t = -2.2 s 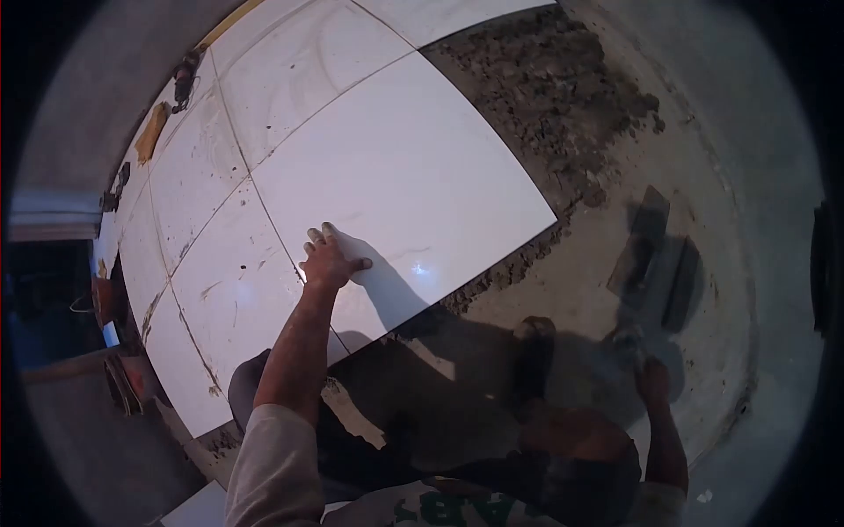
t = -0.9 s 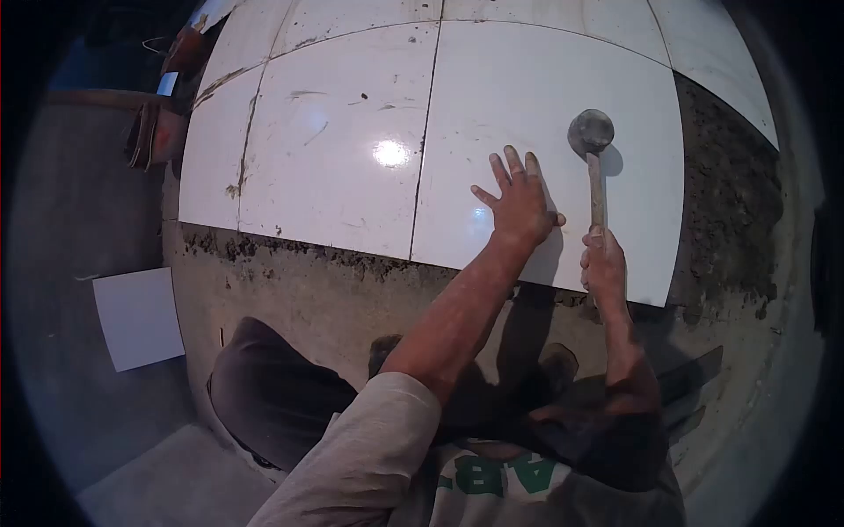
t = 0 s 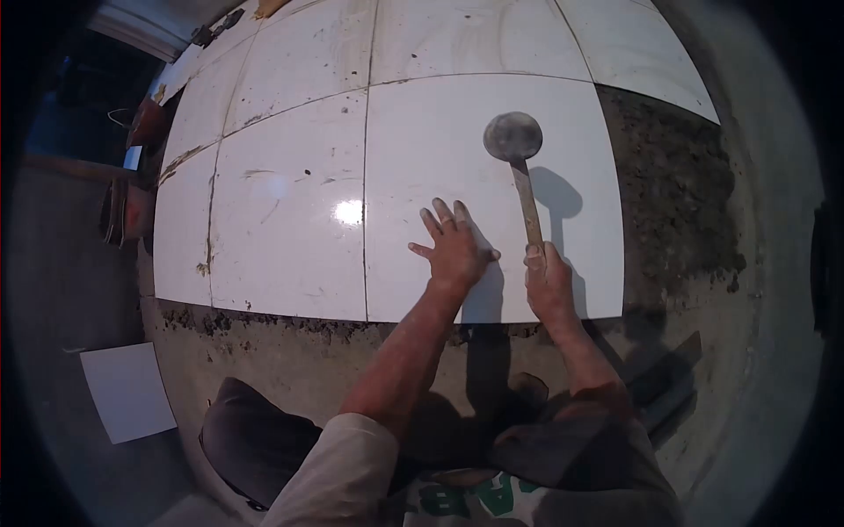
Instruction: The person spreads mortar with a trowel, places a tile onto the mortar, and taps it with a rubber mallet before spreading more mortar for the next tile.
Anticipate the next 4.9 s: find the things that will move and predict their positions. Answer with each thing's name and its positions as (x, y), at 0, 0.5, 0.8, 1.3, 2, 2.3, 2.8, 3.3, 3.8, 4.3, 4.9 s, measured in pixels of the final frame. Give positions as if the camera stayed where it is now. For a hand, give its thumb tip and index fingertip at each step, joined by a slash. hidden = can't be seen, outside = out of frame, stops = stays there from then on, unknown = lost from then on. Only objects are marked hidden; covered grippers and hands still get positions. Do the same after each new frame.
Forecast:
rubber mallet: (513, 137) (493, 99) (498, 136) (512, 129) (542, 300) (563, 402) stops
left hand: (496, 257)/(454, 205) (495, 255)/(453, 205) (496, 258)/(455, 204) (496, 260)/(455, 205) (494, 260)/(455, 207) (499, 274)/(481, 235) (517, 331)/(517, 310) (462, 330)/(461, 338) (378, 311)/(385, 315) (366, 312)/(376, 315) (366, 315)/(377, 316)
right hand: (529, 250)/(535, 261) (536, 241)/(540, 250) (542, 259)/(548, 271) (566, 269)/(567, 281) (579, 397)/(588, 391) (595, 446)/(602, 439) (624, 310)/(627, 312) (623, 296)/(619, 309) stops

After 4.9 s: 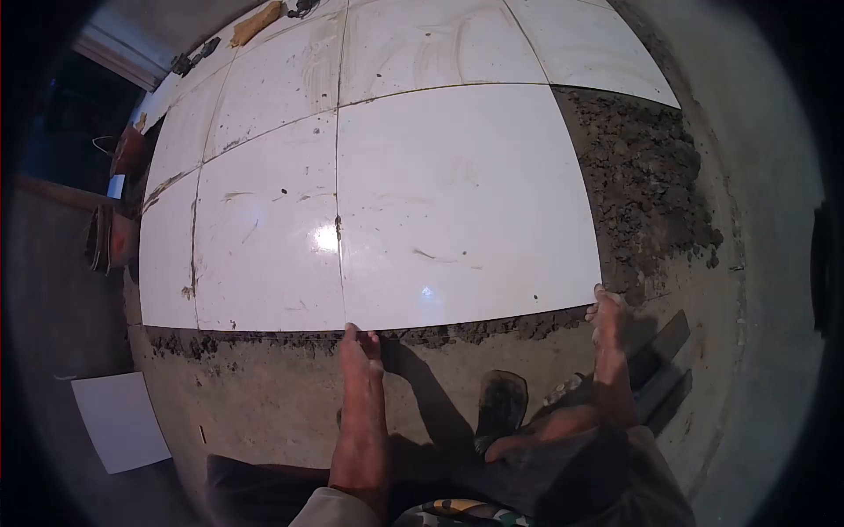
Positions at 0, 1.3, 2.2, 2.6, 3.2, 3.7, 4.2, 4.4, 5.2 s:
large white tile with brown back: (464, 204) (469, 341) outside hidden (729, 471) (743, 475) (755, 453) (757, 443) (751, 443)
left hand: (347, 324)/(357, 324) (161, 476)/(203, 491) unknown
right hand: (599, 285)/(594, 294) (709, 361)/(715, 347) unknown

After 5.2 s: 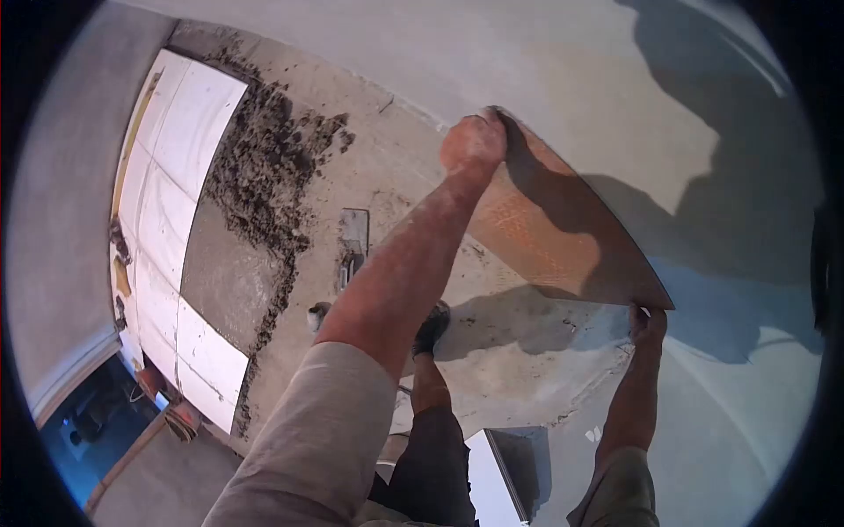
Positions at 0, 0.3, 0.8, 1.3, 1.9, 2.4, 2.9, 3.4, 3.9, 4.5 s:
large white tile with brown back: (561, 231) (540, 215) stops
rubber mallet: (318, 316) (318, 316) (318, 316) (307, 309) (215, 277) (230, 304) (214, 325) (213, 312) (214, 307) (174, 346)
rectangular mortar trowel: (352, 248) (352, 248) (347, 256) (326, 263) (330, 188) (308, 188) (303, 201) (307, 205) (292, 211) (274, 232)
left hand: (489, 111)/(484, 133) (421, 216)/(428, 231) (321, 339)/(326, 348) (316, 325)/(317, 331) (225, 289)/(227, 289) (227, 317)/(225, 317) (219, 336)/(220, 337) (219, 323)/(221, 327) (219, 319)/(221, 321) (185, 345)/(192, 350)
right hand: (652, 300)/(646, 295) (608, 317)/(600, 316) (350, 283)/(359, 274) (326, 277)/(338, 277) (324, 190)/(337, 194) (291, 183)/(301, 190) (286, 195)/(296, 203) (282, 197)/(294, 204) (275, 214)/(291, 217) (254, 233)/(264, 237)

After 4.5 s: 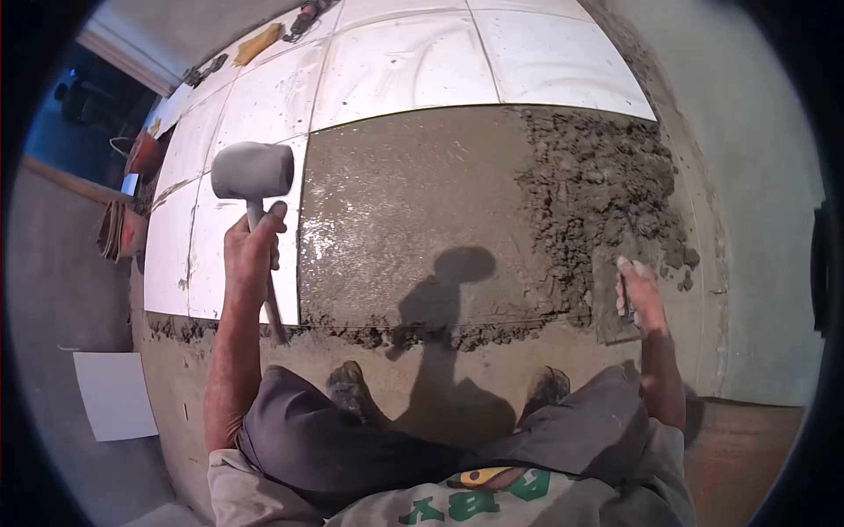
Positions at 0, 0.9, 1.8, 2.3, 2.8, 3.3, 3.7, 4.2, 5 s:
rubber mallet: (252, 171) (188, 219) (225, 206) (237, 193) (229, 197) (200, 209) (215, 212) (209, 219) (219, 219)
rectangular mortar trowel: (617, 283) (388, 178) (380, 174) (365, 248) (360, 220) (368, 251) (348, 219) (362, 176) (346, 221)
left hand: (283, 207)/(279, 230) (202, 234)/(214, 250) (237, 221)/(244, 239) (246, 205)/(254, 222) (239, 210)/(246, 225) (218, 226)/(228, 240) (231, 228)/(241, 245) (223, 236)/(234, 251) (233, 237)/(243, 254)
right hand: (618, 258)/(618, 276) (390, 211)/(410, 198) (384, 170)/(409, 165) (364, 255)/(389, 255) (362, 213)/(386, 213) (361, 261)/(379, 245) (357, 222)/(378, 210) (363, 173)/(388, 166) (352, 230)/(372, 216)

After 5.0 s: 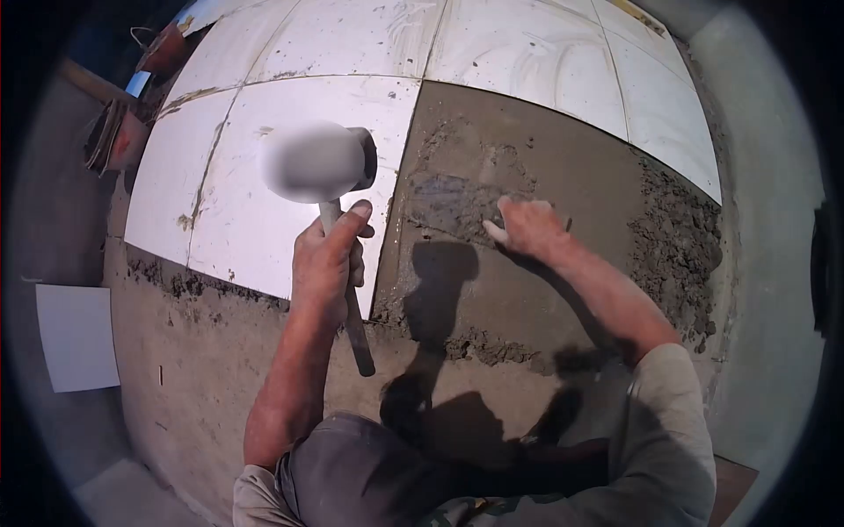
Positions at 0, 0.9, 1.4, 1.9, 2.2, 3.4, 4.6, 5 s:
rubber mallet: (320, 162) (333, 170) (381, 165) (461, 175) (464, 178) (473, 189) (418, 194) (430, 197)
rectangular mortar trowel: (477, 213) (537, 196) (557, 196) (717, 332) (699, 335) (676, 287) (590, 224) (605, 216)
left hand: (364, 206)/(362, 233) (370, 213)/(367, 241) (407, 211)/(399, 235) (471, 223)/(453, 244) unknown
right hand: (487, 230)/(510, 219) (526, 185)/(537, 201) (553, 188)/(569, 199) (717, 327)/(722, 334) (695, 340)/(690, 349) (683, 275)/(678, 287) (603, 210)/(606, 224) (613, 222)/(626, 227)

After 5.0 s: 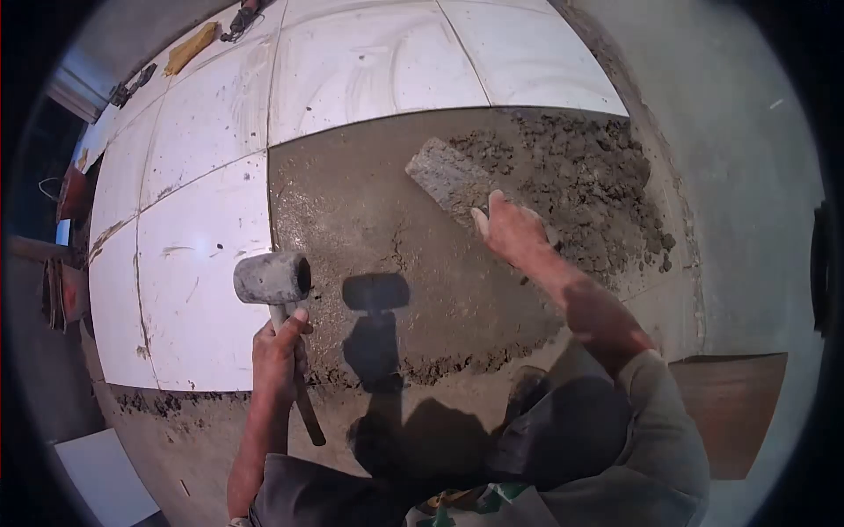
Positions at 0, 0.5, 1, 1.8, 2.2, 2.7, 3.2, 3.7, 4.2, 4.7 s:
rubber mallet: (272, 278) (279, 284) (278, 283) (304, 279) (383, 239) (402, 214) (530, 193) (445, 216) (436, 221) (367, 233)
rectangular mortar trowel: (472, 200) (494, 166) (508, 192) (525, 201) (506, 220) (510, 231) (653, 250) (684, 286) (650, 261) (616, 243)
left hand: (299, 313)/(302, 333) (306, 316)/(308, 336) (305, 317)/(306, 336) (320, 312)/(320, 329) (378, 274)/(358, 280) (402, 248)/(379, 252) (520, 229)/(492, 228) (442, 248)/(420, 266) (430, 254)/(412, 274) (370, 272)/(369, 286)
right hand: (480, 203)/(503, 199) (493, 201)/(515, 189) (503, 210)/(525, 200) (522, 218)/(544, 207) (505, 244)/(524, 234) (508, 255)/(524, 245) (647, 268)/(657, 268) (673, 283)/(682, 289) (652, 244)/(650, 258) (617, 237)/(618, 245)

